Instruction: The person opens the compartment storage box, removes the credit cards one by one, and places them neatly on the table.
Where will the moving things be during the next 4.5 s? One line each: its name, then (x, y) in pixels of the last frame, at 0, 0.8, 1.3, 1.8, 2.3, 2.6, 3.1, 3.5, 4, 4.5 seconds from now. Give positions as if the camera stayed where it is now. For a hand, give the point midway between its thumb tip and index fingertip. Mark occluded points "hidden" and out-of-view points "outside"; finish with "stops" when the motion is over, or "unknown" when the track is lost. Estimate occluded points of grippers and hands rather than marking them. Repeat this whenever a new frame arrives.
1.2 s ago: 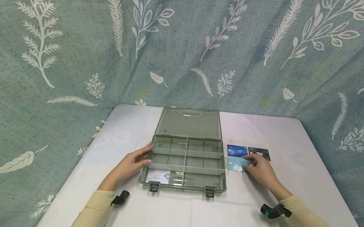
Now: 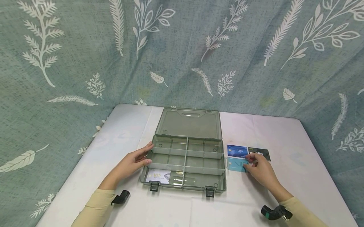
right hand: (238, 161) (233, 160) (226, 161) (217, 163) (208, 164) (201, 164) (191, 164) (185, 163) (176, 164) (168, 166)

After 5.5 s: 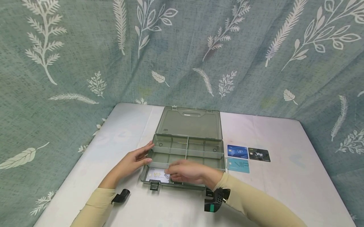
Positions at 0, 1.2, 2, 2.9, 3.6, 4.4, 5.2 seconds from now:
white VIP card: (158, 175) (156, 175) (153, 172) (152, 172) (152, 171) (155, 171) (163, 169)
right hand: (161, 168) (159, 168) (154, 163) (147, 166) (146, 167) (151, 166) (162, 163)

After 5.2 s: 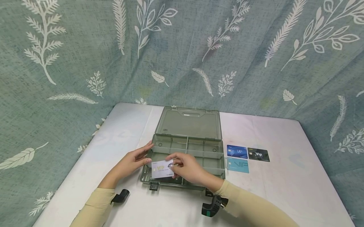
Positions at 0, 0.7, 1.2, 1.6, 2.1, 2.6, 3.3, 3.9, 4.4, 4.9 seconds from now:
white VIP card: (163, 169) (174, 168) (186, 165) (198, 162) (211, 163) (225, 165) (245, 166) (257, 168) (262, 168) (261, 167)
right hand: (162, 164) (173, 162) (186, 159) (198, 157) (211, 158) (225, 159) (244, 161) (257, 164) stops

